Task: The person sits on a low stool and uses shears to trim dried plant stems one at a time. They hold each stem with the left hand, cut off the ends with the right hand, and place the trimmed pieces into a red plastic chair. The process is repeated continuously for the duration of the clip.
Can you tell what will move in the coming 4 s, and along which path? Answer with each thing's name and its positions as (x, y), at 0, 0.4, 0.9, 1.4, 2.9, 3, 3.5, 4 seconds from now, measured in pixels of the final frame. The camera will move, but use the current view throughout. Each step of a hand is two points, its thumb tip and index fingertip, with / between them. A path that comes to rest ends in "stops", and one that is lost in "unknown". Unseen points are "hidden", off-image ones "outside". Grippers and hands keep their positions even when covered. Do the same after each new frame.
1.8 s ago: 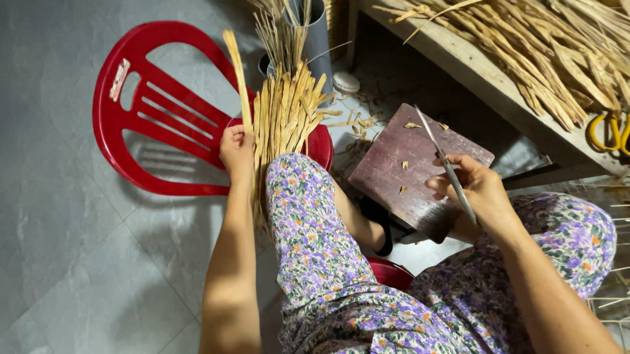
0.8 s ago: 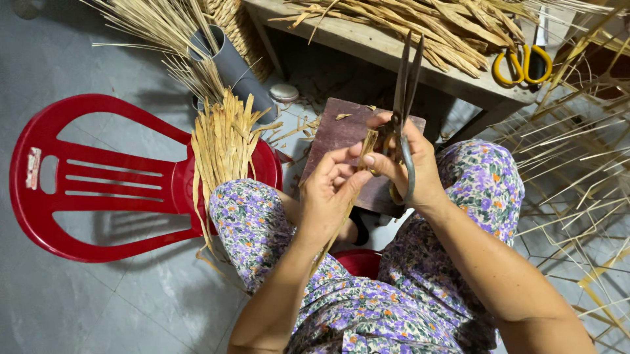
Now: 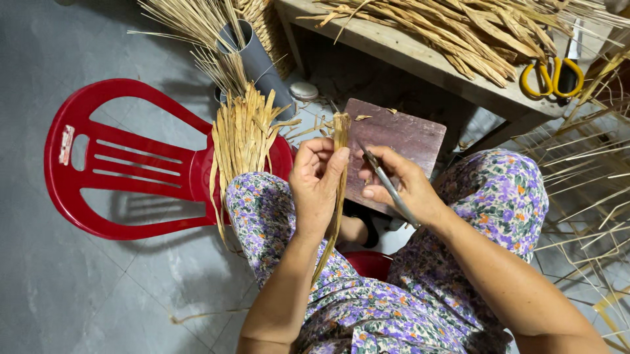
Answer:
large gray metal shears: (373, 161) (370, 164) (368, 162) (370, 167) (464, 101) (450, 100) (392, 139) (400, 148)
dried tan plant stem: (332, 241) (338, 243) (345, 249) (349, 253) (302, 204) (303, 220) (306, 261) (296, 273)
left hand: (344, 152)/(337, 148) (337, 152)/(335, 148) (345, 154)/(344, 154) (347, 152)/(347, 157) (215, 191)/(221, 174) (240, 188)/(246, 173) (296, 205)/(306, 196) (303, 212)/(312, 205)
right hand: (362, 193)/(360, 155) (361, 195)/(358, 165) (353, 199)/(364, 151) (354, 196)/(362, 163) (437, 115)/(454, 100) (427, 119)/(453, 95) (384, 169)/(393, 118) (388, 170)/(389, 144)

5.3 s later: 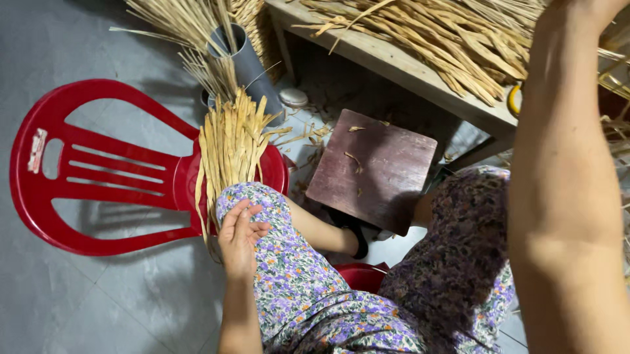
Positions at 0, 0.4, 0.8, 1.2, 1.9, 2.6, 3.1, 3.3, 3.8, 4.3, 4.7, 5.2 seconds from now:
large gray metal shears: hidden (540, 69) (464, 102) (379, 139) (386, 123) (401, 145) (397, 154) (403, 155) (403, 152) (413, 141) (409, 146) (381, 160)
dried tan plant stem: hidden hidden hidden hidden (303, 216) (358, 266) (352, 266) (351, 271) (356, 272) (361, 276) (356, 273) (346, 268)
left hand: (244, 210)/(248, 199) (248, 210)/(253, 200) (194, 182)/(191, 175) (207, 177)/(201, 174) (297, 217)/(302, 210) (368, 197)/(361, 174) (364, 191)/(358, 175) (361, 192)/(365, 183) (366, 198)/(365, 189) (364, 195)/(367, 188) (365, 195)/(363, 186) (337, 178)/(339, 175)

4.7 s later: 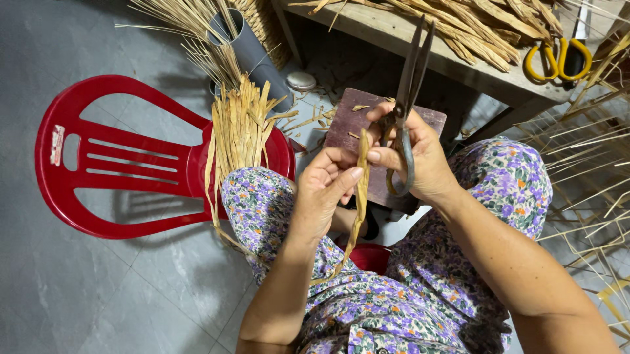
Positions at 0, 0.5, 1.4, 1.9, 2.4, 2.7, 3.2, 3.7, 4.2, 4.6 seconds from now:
large gray metal shears: (400, 114) (372, 132) (357, 159) (369, 136) (349, 156) (347, 156) (350, 159) (392, 115) (468, 61) (417, 86)
dried tan plant stem: (349, 248) (340, 242) (339, 244) (346, 245) (356, 245) (356, 245) (355, 242) (356, 240) (333, 163) (312, 204)
left hand: (357, 169)/(356, 161) (327, 153)/(330, 150) (323, 151)/(325, 143) (333, 157)/(333, 148) (317, 152)/(319, 149) (317, 151)/(319, 151) (318, 148)/(323, 153) (365, 190)/(368, 177) (273, 175)/(283, 161) (264, 179)/(281, 170)
right hand: (372, 154)/(375, 114) (357, 171)/(360, 123) (345, 188)/(352, 151) (353, 170)/(356, 135) (338, 189)/(354, 139) (336, 190)/(355, 141) (341, 188)/(353, 150) (370, 143)/(373, 122) (429, 92)/(441, 76) (394, 117)/(432, 77)

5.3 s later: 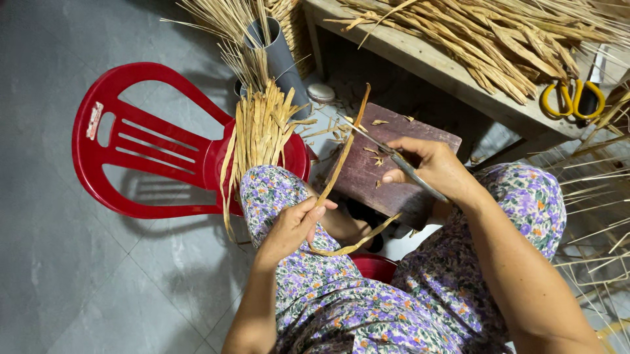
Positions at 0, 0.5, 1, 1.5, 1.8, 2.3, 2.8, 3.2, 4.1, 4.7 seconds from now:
large gray metal shears: (393, 153) (339, 198) (383, 112) outside (468, 95) (396, 139) (408, 124) (381, 159) (380, 154) (387, 160)
dried tan plant stem: (320, 251) (278, 206) (318, 112) hidden hidden hidden hidden hidden hidden hidden
dried tan plant stem: hidden hidden hidden hidden (221, 158) (211, 161) (359, 220) (365, 231) (356, 235) (361, 236)
left hand: (321, 209)/(333, 206) (257, 195)/(277, 192) (254, 171)/(243, 150) (265, 168)/(265, 157) (218, 151)/(214, 145) (209, 144)/(210, 144) (360, 224)/(359, 219) (351, 163)/(350, 148) (353, 152)/(356, 152) (355, 151)/(360, 156)
right hand: (386, 180)/(384, 152) (342, 224)/(333, 193) (395, 124)/(392, 106) outside (454, 107)/(445, 76) (384, 159)/(387, 143) (382, 152)/(387, 134) (366, 182)/(369, 154) (364, 191)/(376, 143) (369, 182)/(376, 151)

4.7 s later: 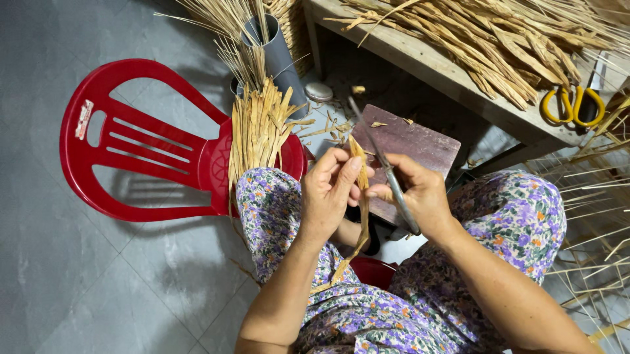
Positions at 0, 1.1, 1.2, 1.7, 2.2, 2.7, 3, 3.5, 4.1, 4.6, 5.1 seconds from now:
large gray metal shears: (387, 169) (469, 107) (450, 113) (408, 138) (403, 144) (402, 145) (376, 185) (362, 172) (389, 155) (409, 141) (392, 148)
dried tan plant stem: (358, 248) (303, 161) (296, 181) (311, 187) (323, 202) (321, 206) (271, 173) (249, 164) hidden hidden hidden
left hand: (355, 160)/(360, 165) (266, 160)/(276, 147) (268, 161)/(279, 150) (316, 192)/(325, 192) (327, 208)/(326, 212) (324, 213)/(325, 214) (287, 185)/(306, 185) (255, 171)/(250, 146) (246, 178)/(231, 160) (232, 155)/(230, 158) (227, 160)/(222, 160)
right hand: (368, 191)/(375, 159) (439, 124)/(448, 102) (431, 125)/(448, 97) (402, 169)/(402, 132) (394, 178)/(400, 134) (390, 171)/(399, 136) (357, 202)/(354, 161) (362, 175)/(351, 157) outside (417, 157)/(405, 132) (395, 168)/(388, 149)

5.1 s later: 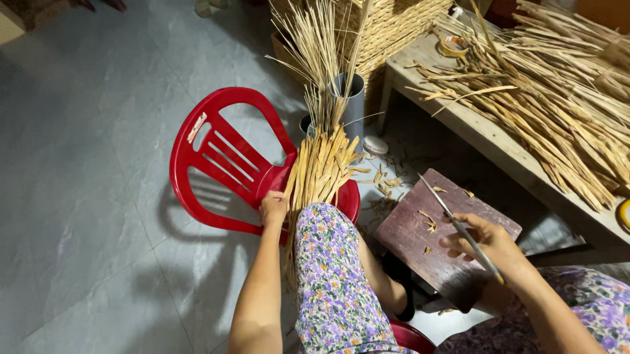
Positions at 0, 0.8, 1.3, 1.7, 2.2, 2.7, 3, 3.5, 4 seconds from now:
large gray metal shears: (454, 221) (453, 218) (470, 203) (474, 217) (455, 224) (448, 232) (462, 242) (458, 247) (498, 219)
dried tan plant stem: hidden (277, 201) (385, 273) (421, 294) (419, 304) (419, 305) (407, 294) (402, 293) (422, 322)
dried tan plant stem: hidden (280, 194) (393, 260) (434, 276) (430, 272) (426, 281) (381, 295) (364, 296) (396, 316)
left hand: (288, 192)/(284, 191) (280, 185)/(278, 183) (396, 260)/(392, 249) (428, 272)/(424, 254) (429, 229)/(430, 226) (428, 232)/(426, 228) (405, 227)/(404, 222) (398, 235)/(399, 228) (439, 275)/(442, 270)
right hand: (454, 242)/(448, 220) (445, 233)/(444, 214) (457, 229)/(452, 207) (451, 239)/(453, 219) (434, 250)/(439, 227) (434, 254)/(436, 225) (450, 266)/(451, 227) (450, 271)/(447, 240) (469, 246)/(478, 212)

